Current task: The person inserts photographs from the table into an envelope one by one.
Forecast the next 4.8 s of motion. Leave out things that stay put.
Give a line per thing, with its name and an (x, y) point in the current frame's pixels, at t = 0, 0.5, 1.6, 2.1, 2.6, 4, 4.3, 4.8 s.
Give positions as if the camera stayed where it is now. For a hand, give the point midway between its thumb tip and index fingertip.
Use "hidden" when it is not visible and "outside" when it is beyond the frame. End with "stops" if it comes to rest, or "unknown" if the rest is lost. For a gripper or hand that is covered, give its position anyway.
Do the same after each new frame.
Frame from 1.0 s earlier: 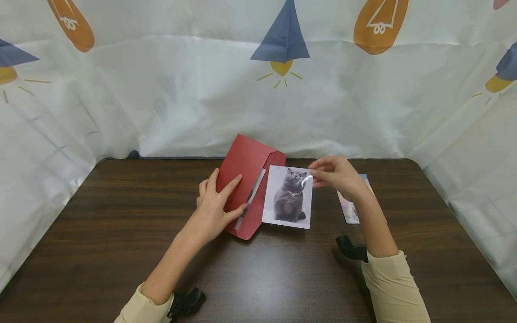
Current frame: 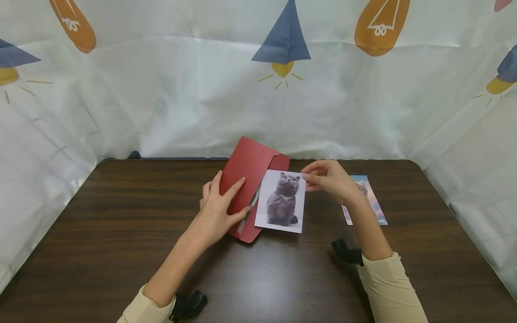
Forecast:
gray cat photo with white background: (281, 201) (277, 202) (270, 201) (267, 202) (264, 203) stops
right hand: (296, 176) (291, 177) (284, 179) (282, 181) (280, 181) (273, 183) stops

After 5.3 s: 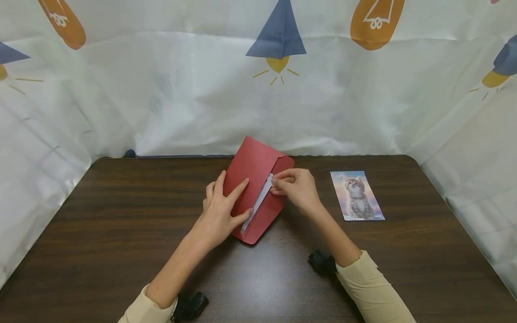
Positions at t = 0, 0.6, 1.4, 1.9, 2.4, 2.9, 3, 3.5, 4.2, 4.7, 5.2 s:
right hand: (264, 180) (265, 178) (265, 177) (266, 174) (277, 166) (297, 156) (300, 154) (315, 151) (324, 154) (330, 160) (340, 163)

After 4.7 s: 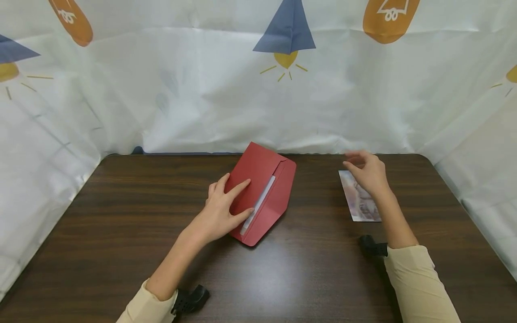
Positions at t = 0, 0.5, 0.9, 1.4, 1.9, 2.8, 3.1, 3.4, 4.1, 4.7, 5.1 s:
right hand: (339, 159) (349, 162) (358, 165) (364, 168) (370, 170) (373, 174) (373, 173) (373, 169) (374, 167) (373, 163) (369, 162)

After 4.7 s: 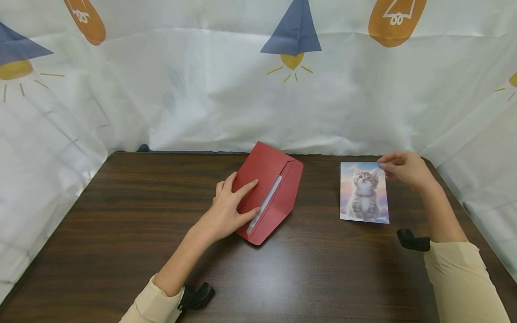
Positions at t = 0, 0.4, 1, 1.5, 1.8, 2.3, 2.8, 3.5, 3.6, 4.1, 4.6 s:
tabby kitten photo with pastel background: (364, 192) (358, 191) (349, 189) (341, 189) (339, 189) (335, 189) (328, 192) (321, 194) (320, 195) (314, 200) (309, 202)
right hand: (376, 164) (372, 162) (365, 161) (360, 160) (358, 161) (354, 162) (348, 164) (340, 166) (338, 167) (330, 170) (324, 173)

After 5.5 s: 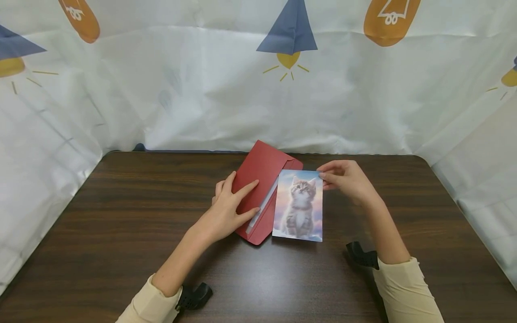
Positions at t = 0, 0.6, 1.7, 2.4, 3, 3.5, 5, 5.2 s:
tabby kitten photo with pastel background: (298, 205) (291, 205) (283, 203) (279, 202) (277, 203) (275, 203) (271, 207) (271, 207)
right hand: (312, 175) (308, 176) (302, 177) (299, 178) (296, 180) (293, 181) (286, 182) (285, 182)

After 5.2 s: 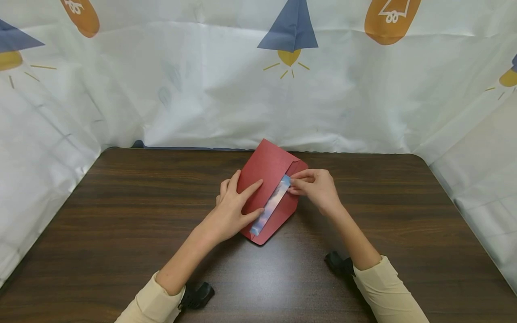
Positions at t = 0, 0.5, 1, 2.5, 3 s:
red envelope: hidden (272, 191) (273, 192) (273, 198) (267, 203)

